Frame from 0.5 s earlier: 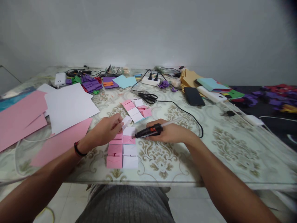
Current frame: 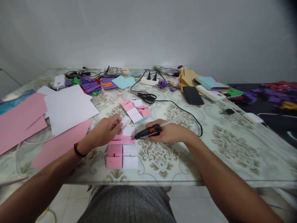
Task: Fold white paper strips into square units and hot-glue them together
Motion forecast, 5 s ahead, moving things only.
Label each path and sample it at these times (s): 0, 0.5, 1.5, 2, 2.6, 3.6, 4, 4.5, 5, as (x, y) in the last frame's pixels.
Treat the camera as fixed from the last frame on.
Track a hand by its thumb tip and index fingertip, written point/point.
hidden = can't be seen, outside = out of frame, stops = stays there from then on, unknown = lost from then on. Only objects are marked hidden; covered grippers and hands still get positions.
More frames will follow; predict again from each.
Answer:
black and orange hot glue gun: (150, 131) (152, 130) (171, 117) (175, 102) (179, 111) (176, 113) stops
left hand: (122, 124)/(120, 127) (122, 124)/(120, 127) (124, 128)/(123, 131) (124, 127)/(123, 130) (125, 128)/(124, 130) (119, 122)/(120, 127) (127, 136)/(127, 136) (126, 137)/(124, 139) (126, 138)/(126, 141)
right hand: (146, 140)/(148, 138) (148, 139)/(150, 137) (173, 125)/(174, 120) (172, 100)/(174, 112) (178, 106)/(182, 114) (131, 136)/(133, 138) (131, 138)/(131, 139) stops

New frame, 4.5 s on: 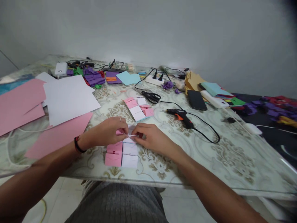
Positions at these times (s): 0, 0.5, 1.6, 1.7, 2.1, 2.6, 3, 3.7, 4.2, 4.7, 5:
pink and white folded paper square assembly: (123, 146) (123, 146) (125, 140) (128, 133) (129, 141) (126, 150) (127, 148) (128, 146) (130, 144) stops
left hand: (127, 134)/(126, 137) (127, 135)/(126, 138) (124, 120)/(122, 121) (125, 115)/(122, 117) (129, 134)/(125, 134) (126, 140)/(120, 139) (130, 137)/(120, 137) (131, 135)/(119, 136) (133, 133)/(124, 136) (134, 134)/(122, 137) (133, 134)/(121, 137)
right hand: (133, 137)/(133, 138) (132, 138)/(132, 139) (133, 136)/(131, 132) (136, 132)/(136, 126) (137, 133)/(136, 133) (134, 142)/(132, 144) (134, 139)/(134, 140) (134, 137)/(133, 138) (142, 131)/(141, 127) (141, 129)/(142, 133) (146, 124)/(148, 132)

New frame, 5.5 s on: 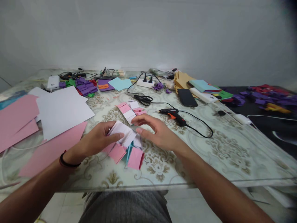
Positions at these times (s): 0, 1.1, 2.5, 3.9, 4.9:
pink and white folded paper square assembly: (125, 144) (127, 150) (128, 152) (132, 147) (128, 148)
left hand: (126, 134)/(121, 138) (127, 140)/(122, 139) (127, 144)/(126, 133) (122, 134)/(130, 133) (117, 134)/(126, 134)
right hand: (134, 130)/(132, 123) (126, 144)/(133, 147) (125, 138)/(141, 145) (130, 130)/(140, 132) (141, 117)/(141, 121)

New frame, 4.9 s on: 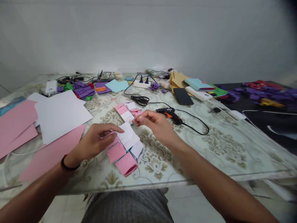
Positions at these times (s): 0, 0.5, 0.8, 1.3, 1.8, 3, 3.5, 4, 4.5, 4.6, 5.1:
pink and white folded paper square assembly: (125, 148) (125, 148) (126, 147) (125, 143) (124, 132) (122, 133) (122, 134) (120, 134) (122, 131) stops
left hand: (115, 135)/(123, 134) (117, 133)/(123, 133) (118, 132)/(123, 132) (121, 132)/(123, 124) (121, 132)/(114, 110) (122, 136)/(122, 117) (122, 134)/(123, 117) (119, 128)/(117, 112) (121, 134)/(115, 105) (122, 137)/(112, 104) (120, 131)/(115, 117)
right hand: (136, 118)/(136, 122) (136, 119)/(136, 120) (137, 116)/(136, 127) (128, 135)/(142, 134) (129, 128)/(128, 124) (126, 137)/(125, 117) (124, 137)/(124, 117) (126, 138)/(122, 121) (127, 131)/(127, 111) (127, 131)/(131, 106) (129, 131)/(133, 117)

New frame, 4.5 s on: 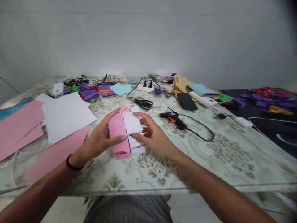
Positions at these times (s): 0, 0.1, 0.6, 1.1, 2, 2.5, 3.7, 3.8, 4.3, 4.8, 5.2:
pink and white folded paper square assembly: (126, 134) (126, 135) (124, 135) (125, 137) (126, 135) (125, 135) (124, 134) (124, 135) (124, 147) stops
left hand: (126, 137)/(120, 109) (126, 140)/(117, 107) (125, 134)/(120, 120) (124, 135)/(121, 122) (125, 137)/(121, 122) (125, 136)/(119, 120) (125, 138)/(118, 117) (124, 136)/(119, 119) (120, 139)/(122, 129) (121, 140)/(121, 140) (122, 141)/(126, 136)
right hand: (132, 134)/(132, 115) (132, 134)/(136, 110) (133, 134)/(137, 120) (133, 137)/(131, 122) (132, 137)/(131, 122) (134, 136)/(137, 122) (132, 135)/(130, 121) (132, 135)/(130, 121) (133, 138)/(130, 128) (133, 138)/(130, 140) (132, 140)/(130, 141)

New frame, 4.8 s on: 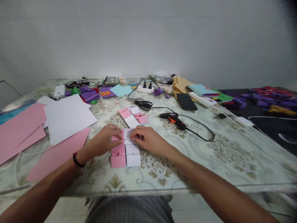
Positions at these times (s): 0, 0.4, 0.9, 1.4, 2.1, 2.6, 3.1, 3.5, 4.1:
pink and white folded paper square assembly: (125, 147) (125, 147) (125, 148) (125, 147) (125, 148) (126, 150) (131, 150) (130, 149) (121, 151)
left hand: (121, 140)/(122, 141) (122, 142)/(127, 136) (125, 138)/(126, 143) (124, 138)/(126, 141) (123, 138)/(128, 133) (125, 143)/(130, 133) (128, 144)/(136, 129) (128, 144)/(135, 131) (93, 134)/(93, 123)
right hand: (133, 139)/(130, 141) (133, 141)/(131, 142) (128, 140)/(127, 140) (135, 128)/(135, 134) (134, 135)/(131, 131) (134, 140)/(132, 133) (138, 145)/(134, 136) (136, 146)/(132, 136) (131, 146)/(126, 137)

